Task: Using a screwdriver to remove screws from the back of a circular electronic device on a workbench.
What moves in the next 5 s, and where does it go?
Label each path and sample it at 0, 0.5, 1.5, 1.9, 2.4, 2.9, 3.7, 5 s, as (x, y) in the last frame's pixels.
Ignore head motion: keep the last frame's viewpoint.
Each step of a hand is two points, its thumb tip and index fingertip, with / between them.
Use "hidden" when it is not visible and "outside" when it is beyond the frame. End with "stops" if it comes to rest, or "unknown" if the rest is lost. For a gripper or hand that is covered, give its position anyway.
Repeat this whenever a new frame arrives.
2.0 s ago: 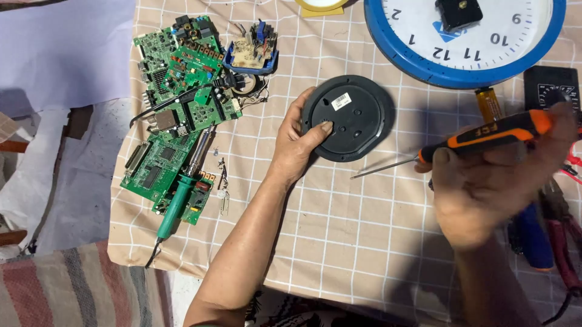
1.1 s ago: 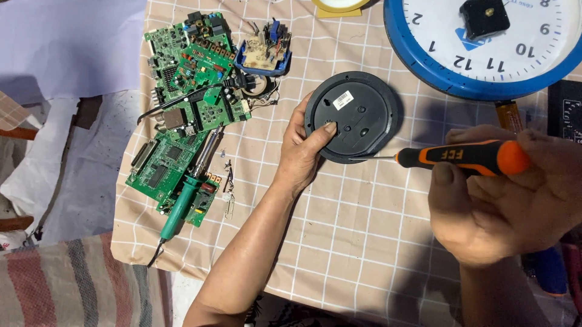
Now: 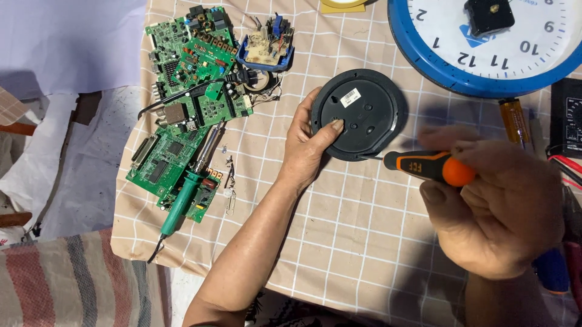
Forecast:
orange and black screwdriver: (412, 163) (411, 175) (405, 177) (409, 180) (411, 177) (415, 175) (409, 175) (409, 181)
right hand: (429, 186)/(453, 161) (395, 216)/(441, 182) (422, 211)/(421, 174) (408, 214)/(438, 189) (405, 210)/(442, 196) (410, 205)/(445, 187) (419, 212)/(432, 171) (412, 216)/(413, 172)

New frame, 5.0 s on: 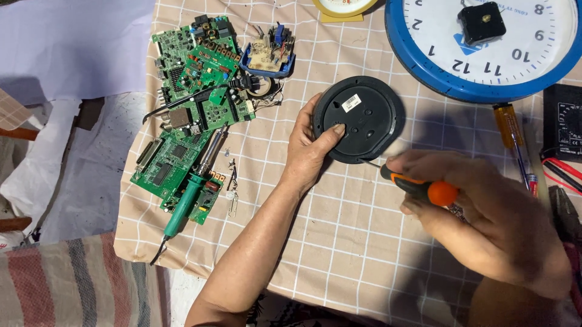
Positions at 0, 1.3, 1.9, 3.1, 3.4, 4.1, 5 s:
orange and black screwdriver: (406, 180) (411, 183) (403, 186) (407, 180) (394, 198) (395, 187) (488, 161)
right hand: (410, 214)/(410, 171) (399, 213)/(408, 173) (407, 206)/(399, 168) (401, 206)/(404, 162) (386, 230)/(400, 186) (411, 204)/(396, 174) (491, 173)/(545, 139)

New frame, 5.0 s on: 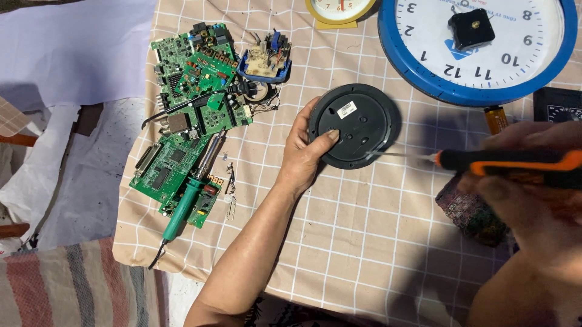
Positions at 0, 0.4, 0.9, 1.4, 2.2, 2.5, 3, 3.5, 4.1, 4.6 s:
orange and black screwdriver: (477, 162) (507, 148) (495, 134) (487, 125) (459, 132) (454, 127) (446, 131) (443, 136) (438, 140) (442, 137)
round black electronic device: (353, 126) (354, 133) (364, 142) stops
left hand: (335, 135)/(320, 99) (332, 138)/(328, 102) (345, 150)/(338, 108) stops
right hand: (481, 174)/(530, 140) (572, 164)/(559, 131) (520, 144)/(529, 128) (500, 131)/(496, 132) (495, 149)/(537, 131) (489, 157)/(541, 122) (478, 163)/(504, 140) (473, 170)/(495, 143) (450, 177)/(475, 156) (452, 169)/(484, 146)

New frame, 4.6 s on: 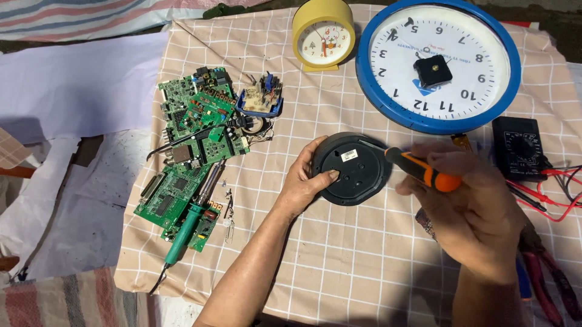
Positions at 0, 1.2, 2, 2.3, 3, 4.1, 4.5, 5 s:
right hand: (417, 188)/(437, 169) (409, 187)/(439, 159) (403, 183)/(451, 162) (402, 190)/(437, 158) (411, 185)/(441, 153) (434, 182)/(457, 154) (434, 183)/(459, 161) (433, 184)/(463, 162)

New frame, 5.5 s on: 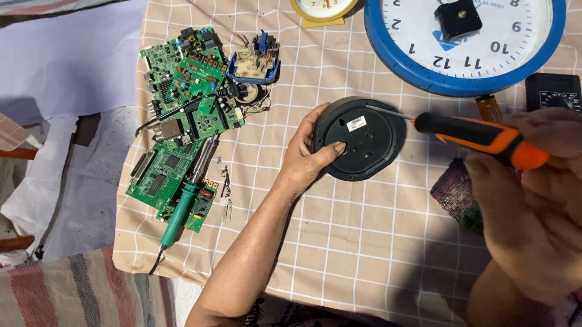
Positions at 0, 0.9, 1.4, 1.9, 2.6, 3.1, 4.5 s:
orange and black screwdriver: (450, 130) (473, 143) (480, 147) (466, 141) (439, 145) (432, 147) (432, 137)

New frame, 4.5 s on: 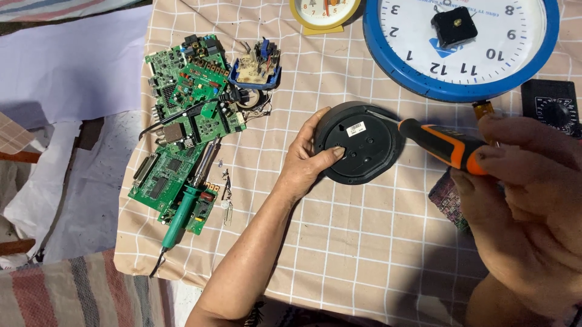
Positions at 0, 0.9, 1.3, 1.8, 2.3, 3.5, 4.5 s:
right hand: (462, 173)/(493, 164) (461, 183)/(498, 169) (473, 166)/(521, 146) (465, 173)/(497, 157) (468, 172)/(496, 153) (473, 171)/(506, 154) (458, 173)/(506, 162)

